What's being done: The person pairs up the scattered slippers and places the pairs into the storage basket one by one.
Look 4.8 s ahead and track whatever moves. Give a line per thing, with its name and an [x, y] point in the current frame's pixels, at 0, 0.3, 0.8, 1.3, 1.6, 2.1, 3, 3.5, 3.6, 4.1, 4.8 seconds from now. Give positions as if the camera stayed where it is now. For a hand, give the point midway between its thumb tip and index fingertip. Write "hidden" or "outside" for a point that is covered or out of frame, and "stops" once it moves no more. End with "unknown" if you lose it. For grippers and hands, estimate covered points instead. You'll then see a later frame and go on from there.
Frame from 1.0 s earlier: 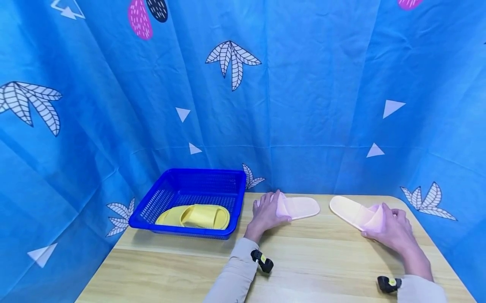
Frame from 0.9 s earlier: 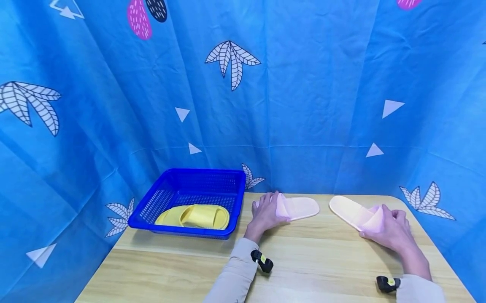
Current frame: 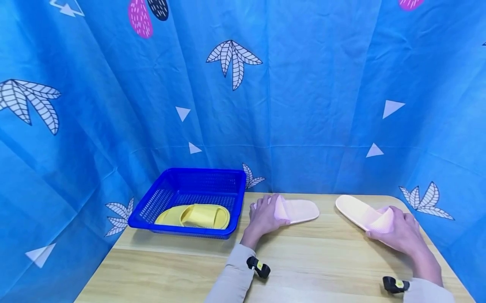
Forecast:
pink slipper: [290, 210] [290, 209] [290, 212] [288, 209] [282, 204] [275, 200] [274, 201] [274, 199] [274, 199] [274, 201] [277, 203]
pink slipper: [368, 216] [371, 216] [377, 210] [384, 207] [385, 206] [384, 205] [377, 206] [369, 208] [367, 208] [364, 210] [361, 212]
left hand: [282, 208] [281, 207] [284, 208] [281, 207] [275, 201] [269, 198] stops
right hand: [379, 220] [381, 219] [390, 214] [394, 210] [395, 210] [392, 208] [388, 209] [376, 210] [374, 210] [368, 210] [367, 212]

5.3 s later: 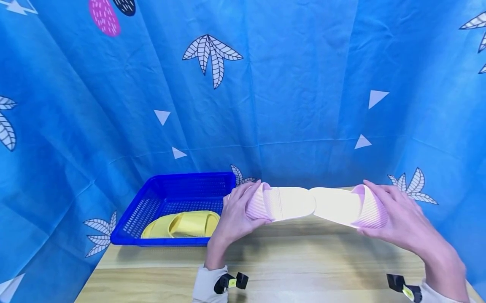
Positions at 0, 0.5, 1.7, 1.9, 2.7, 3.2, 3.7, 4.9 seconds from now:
pink slipper: [271, 205] [272, 205] [278, 207] [279, 208] [283, 209] [285, 211] [288, 211] [291, 214]
pink slipper: [353, 207] [350, 207] [342, 209] [341, 210] [337, 211] [335, 213] [334, 213] [330, 216]
left hand: [263, 202] [265, 203] [270, 206] [271, 206] [274, 208] [277, 209] [278, 211] [284, 212]
right hand: [359, 206] [355, 207] [348, 209] [347, 209] [342, 211] [336, 211] [334, 213] [325, 216]

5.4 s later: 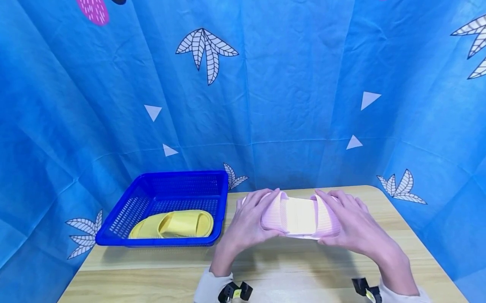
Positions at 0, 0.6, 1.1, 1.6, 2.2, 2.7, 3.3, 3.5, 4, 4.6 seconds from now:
pink slipper: [320, 217] [316, 218] [315, 219] [313, 219] [311, 219] [310, 219] stops
left hand: [280, 213] [283, 214] [285, 214] [285, 215] [287, 213] [287, 214] [288, 215] [290, 215] [289, 215] [282, 216]
right hand: [314, 217] [310, 219] [308, 219] [307, 219] [306, 218] [304, 219] [301, 220] stops

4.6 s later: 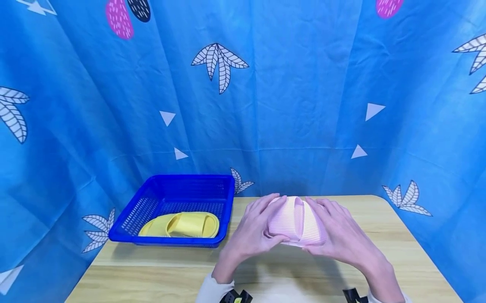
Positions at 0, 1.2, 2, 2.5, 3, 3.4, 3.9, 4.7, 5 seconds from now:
pink slipper: [293, 220] [293, 218] [291, 218] [291, 218] [290, 217] [289, 217] [279, 218] [226, 186] [216, 181]
pink slipper: [309, 224] [311, 224] [309, 226] [309, 225] [308, 225] [307, 224] [297, 224] [242, 190] [231, 186]
left hand: [286, 219] [232, 220] [200, 229] [184, 233] [173, 239] stops
right hand: [302, 224] [304, 222] [302, 223] [302, 223] [301, 223] [300, 223] [290, 221] [239, 190] [228, 185]

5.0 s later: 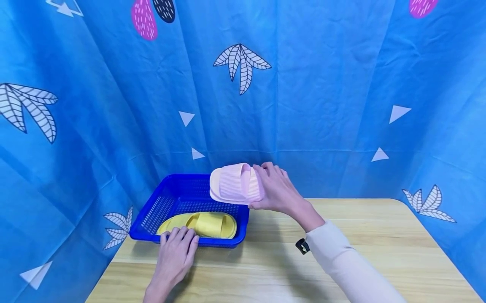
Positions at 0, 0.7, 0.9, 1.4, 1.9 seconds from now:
pink slipper: [236, 183] [211, 182] [205, 186] [203, 191] [201, 197]
pink slipper: [251, 188] [223, 186] [216, 189] [212, 192] [210, 196]
right hand: [248, 187] [220, 183] [214, 187] [210, 191] [206, 195]

